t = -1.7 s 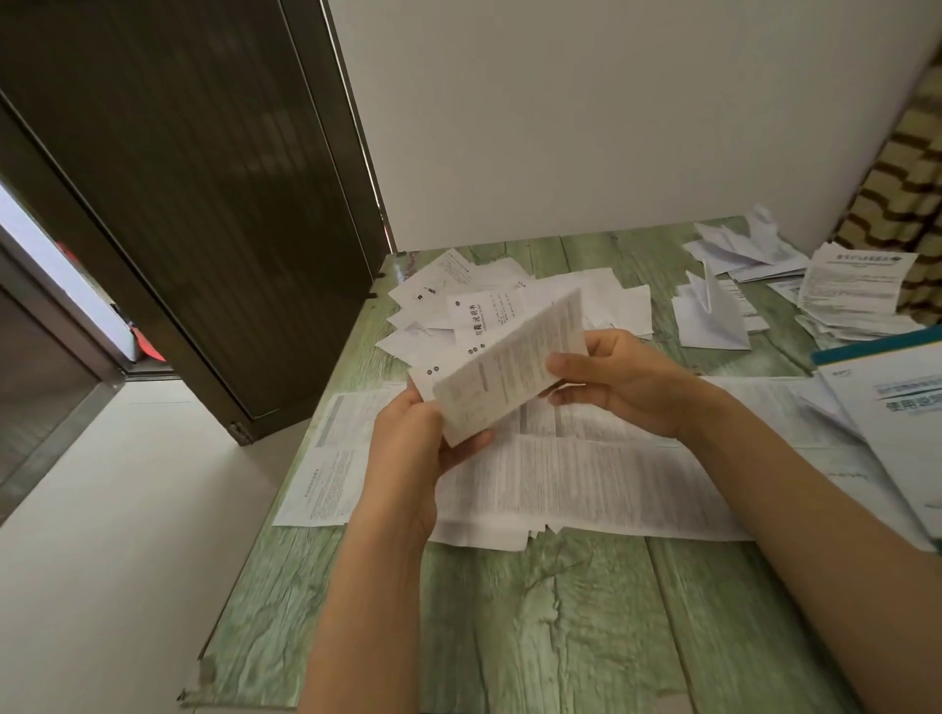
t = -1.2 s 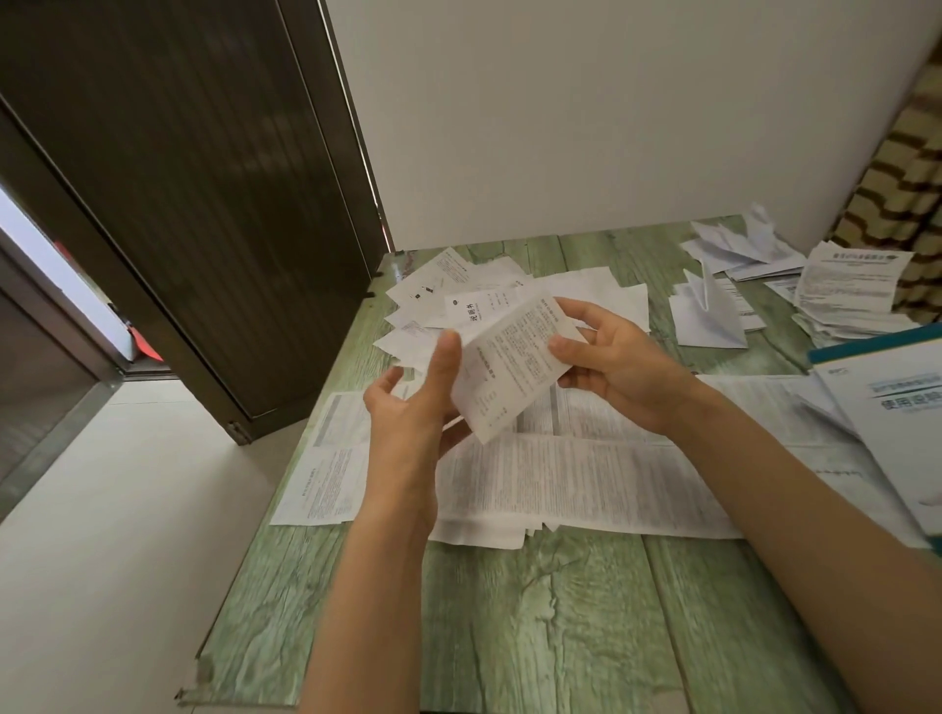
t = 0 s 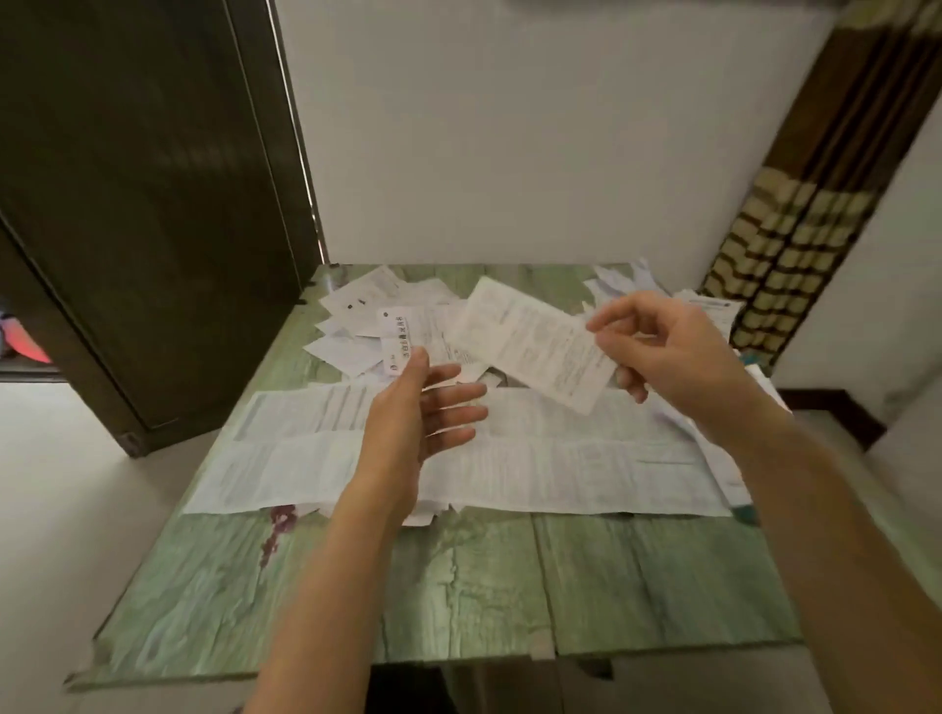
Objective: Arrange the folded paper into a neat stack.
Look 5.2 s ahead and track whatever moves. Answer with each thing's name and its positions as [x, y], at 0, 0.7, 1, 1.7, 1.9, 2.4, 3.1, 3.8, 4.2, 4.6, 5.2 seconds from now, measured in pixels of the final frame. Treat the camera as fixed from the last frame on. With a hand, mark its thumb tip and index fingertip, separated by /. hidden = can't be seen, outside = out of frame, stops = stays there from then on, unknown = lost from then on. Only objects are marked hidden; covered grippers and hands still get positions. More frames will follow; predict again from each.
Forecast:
folded printed leaflet: [533, 345] [787, 477] [794, 502] stops
long printed instruction sheet: [478, 453] [478, 453] [478, 453] [478, 453] [470, 444] [464, 439] [475, 445] [377, 422] [438, 396] [525, 434] [516, 435]
left hand: [418, 345]/[458, 365] [488, 418]/[508, 421] [457, 423]/[474, 411] [315, 446]/[334, 425] [332, 409]/[379, 464] [348, 435]/[361, 437] [343, 424]/[366, 473] [146, 420]/[168, 399] [402, 426]/[416, 408] [528, 493]/[525, 431] [521, 492]/[516, 437]
right hand: [588, 337]/[581, 333] [789, 448]/[787, 439] [676, 449]/[669, 436] [418, 549]/[415, 481] [422, 528]/[429, 445] [431, 541]/[410, 472] [672, 447]/[697, 402] [692, 439]/[706, 400] [681, 414]/[700, 376] [637, 418]/[614, 412] [560, 447]/[566, 398]

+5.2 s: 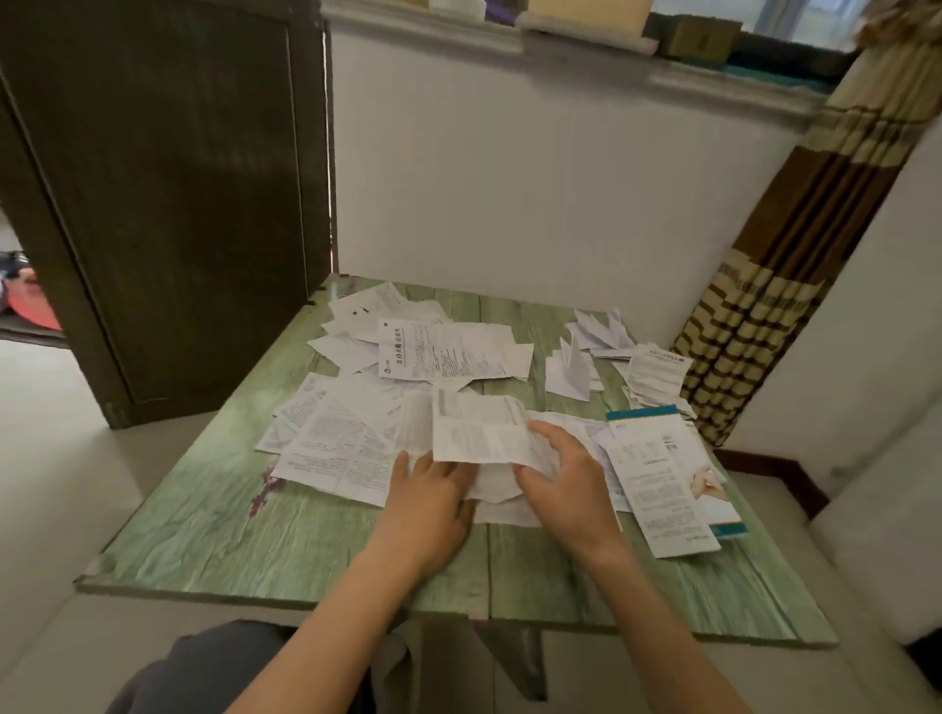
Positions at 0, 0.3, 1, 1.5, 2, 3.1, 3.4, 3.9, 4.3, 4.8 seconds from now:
long printed instruction sheet: [483, 442] [515, 424] [437, 448] [444, 467] [420, 464] [430, 484] [433, 491] [422, 499] [437, 501] [419, 501]
left hand: [479, 484]/[481, 440] [474, 479]/[467, 427] [330, 365]/[353, 353] [382, 383]/[380, 368] [303, 372]/[306, 369] [299, 422]/[324, 449] [311, 469]/[316, 474] [314, 462]/[315, 490] [329, 479]/[325, 481] [326, 483]/[322, 477]
right hand: [516, 449]/[527, 410] [574, 379]/[561, 386] [453, 349]/[466, 311] [451, 338]/[443, 262] [430, 322]/[458, 336] [523, 422]/[519, 423] [523, 441]/[526, 450] [451, 446]/[442, 412] [350, 518]/[371, 454] [492, 481]/[510, 433]

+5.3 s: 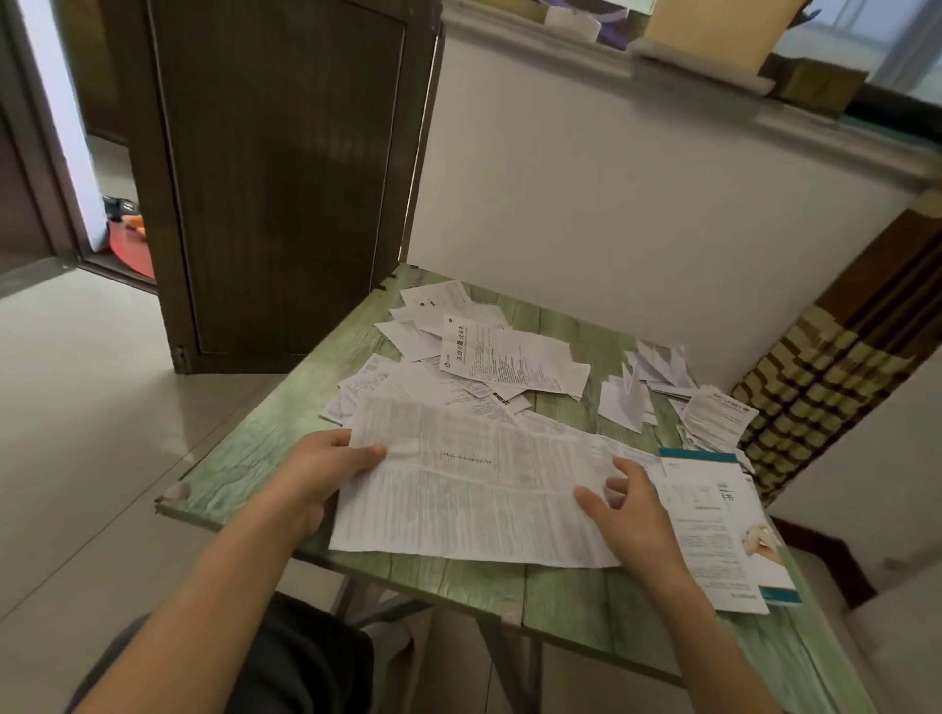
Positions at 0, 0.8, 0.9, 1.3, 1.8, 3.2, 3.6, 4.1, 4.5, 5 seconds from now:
long printed instruction sheet: [478, 486] [465, 452] [462, 447] [449, 436] [454, 454] [488, 454] [493, 485] [504, 515] [494, 501] [486, 483]
left hand: [389, 454]/[387, 452] [418, 417]/[450, 428] [396, 389]/[455, 416] [427, 425]/[433, 410] [439, 449]/[443, 425] [443, 440]/[420, 381] [459, 457]/[461, 439] [488, 493]/[495, 498] [487, 469]/[494, 479] [491, 456]/[495, 450]
right hand: [575, 484]/[609, 450] [417, 420]/[415, 405] [400, 430]/[394, 417] [490, 416]/[514, 388] [494, 454]/[489, 436] [542, 451]/[555, 423] [525, 477]/[526, 458] [529, 449]/[529, 438] [533, 438]/[538, 411] [468, 475]/[463, 462]

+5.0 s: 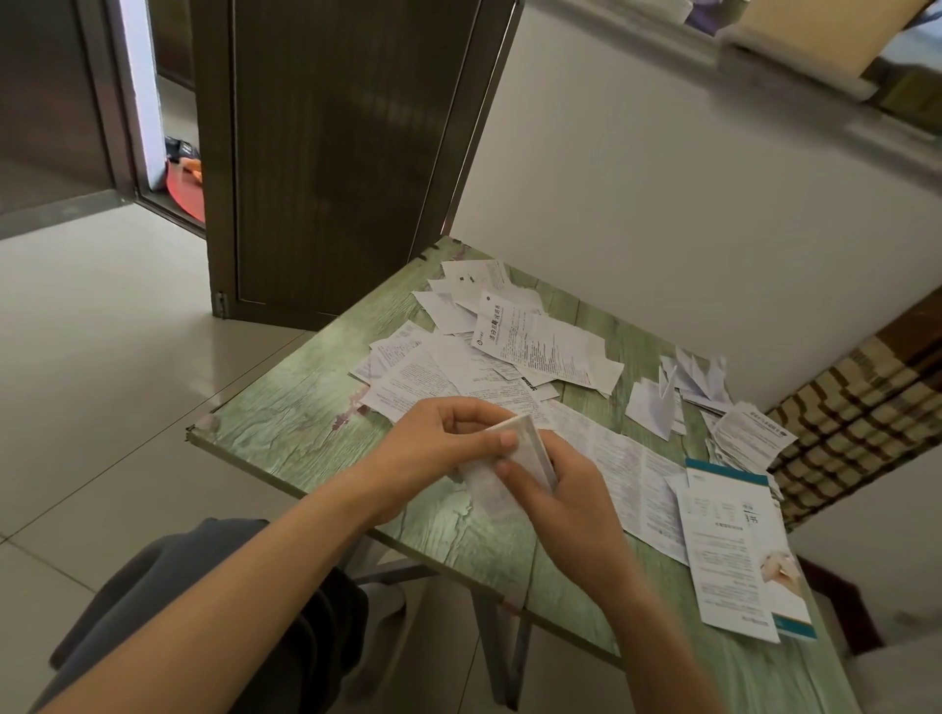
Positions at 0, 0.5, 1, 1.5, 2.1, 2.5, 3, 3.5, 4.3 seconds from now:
long printed instruction sheet: [511, 462] [502, 458] [514, 454] [544, 459] [515, 466] [515, 481] [513, 530] [523, 547] [526, 492]
left hand: [521, 435]/[524, 431] [474, 406]/[487, 424] [487, 430]/[507, 410] [519, 462]/[512, 438] [524, 457]/[518, 438] [512, 437]/[498, 476] [525, 486]/[485, 495] [535, 502]/[487, 511] [500, 448]/[508, 475]
right hand: [493, 452]/[490, 439] [512, 439]/[501, 425] [542, 429]/[520, 421] [555, 428]/[546, 417] [529, 439]/[535, 433] [563, 407]/[586, 371] [495, 460]/[511, 466] [514, 479]/[532, 483] [535, 413]/[547, 434]

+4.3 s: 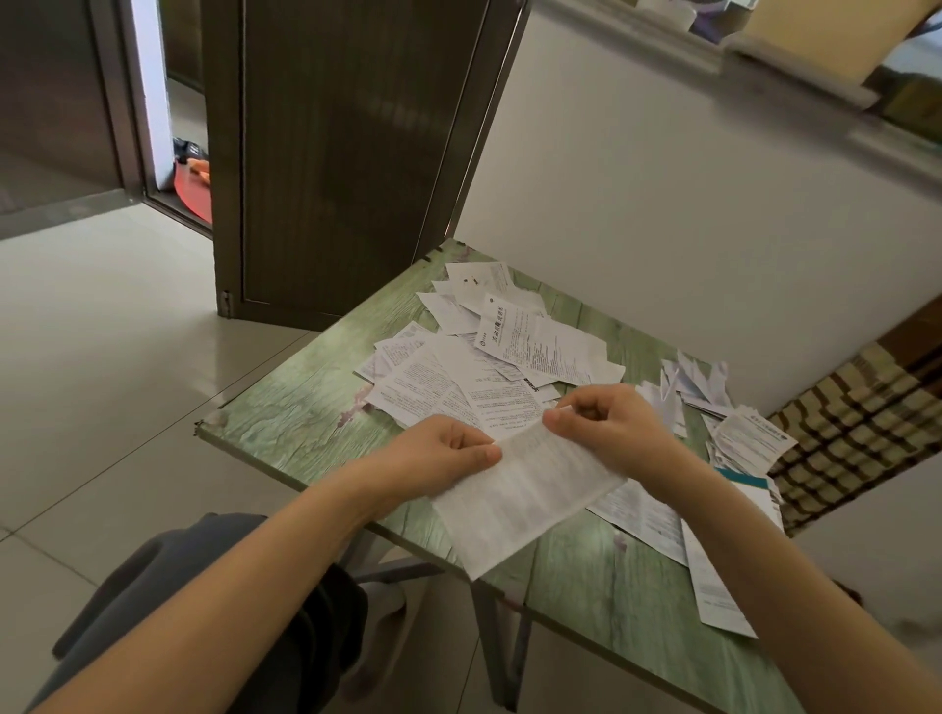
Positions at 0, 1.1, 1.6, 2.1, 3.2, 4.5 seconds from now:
long printed instruction sheet: [527, 490] [520, 472] [500, 485] [503, 434] [494, 434] [527, 517]
left hand: [503, 446]/[509, 473] [479, 403]/[480, 423] [465, 407]/[473, 414] [488, 411]/[479, 407] [502, 433]/[486, 412] [522, 500]/[515, 510]
right hand: [537, 413]/[548, 434] [521, 448]/[520, 456] [513, 469]/[508, 479] [517, 429]/[504, 424] [505, 441]/[501, 434] [539, 475]/[547, 515]

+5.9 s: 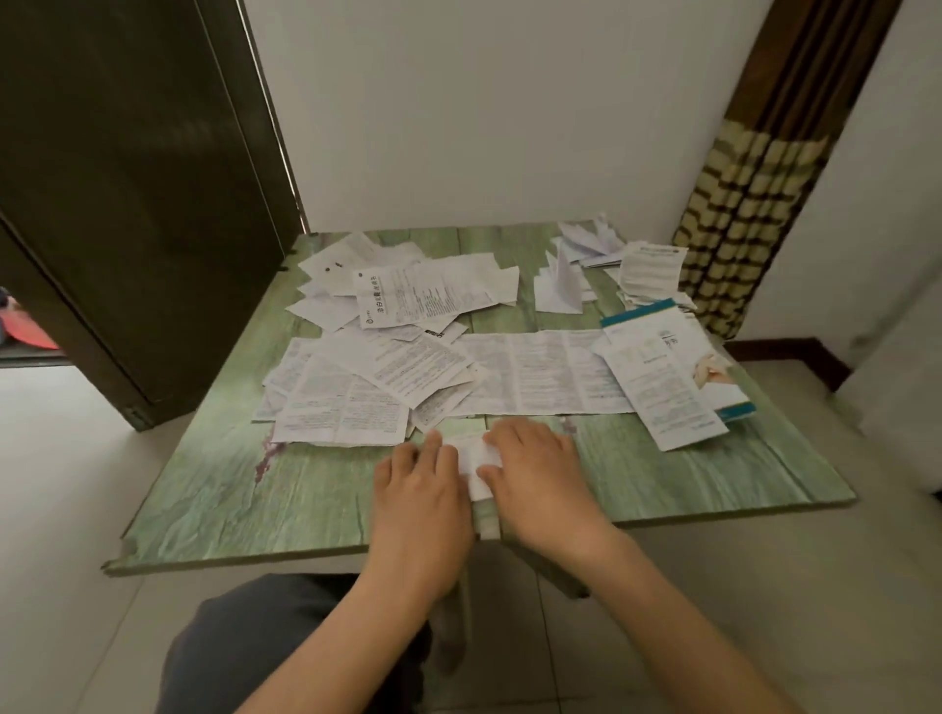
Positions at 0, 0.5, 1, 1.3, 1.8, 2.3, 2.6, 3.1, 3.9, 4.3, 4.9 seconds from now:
long printed instruction sheet: [475, 467] [504, 457] [575, 254] [551, 284] [528, 267] [546, 272] stops
white sheet with bold title and blank back: [428, 290] [428, 290] [428, 290] [428, 290] [428, 290] [428, 290] [428, 290] [433, 293] [429, 275] [423, 342] [404, 282]
left hand: [461, 465]/[455, 447] [486, 423]/[481, 418] [487, 308]/[503, 308] [466, 313]/[484, 309] [447, 304]/[465, 294] [413, 326]/[426, 310] [415, 334]/[427, 318] [391, 330]/[405, 313] [380, 270]/[358, 286] [382, 310]/[390, 312] [382, 282]/[345, 270]
right hand: [473, 454]/[476, 424] [495, 438]/[506, 428] [600, 259]/[608, 244] [556, 296]/[563, 295] [543, 287]/[532, 278] [429, 325]/[416, 324] [422, 337]/[413, 325] [416, 338]/[439, 289] [455, 274]/[440, 266] [443, 306]/[442, 296] [431, 283]/[428, 281]

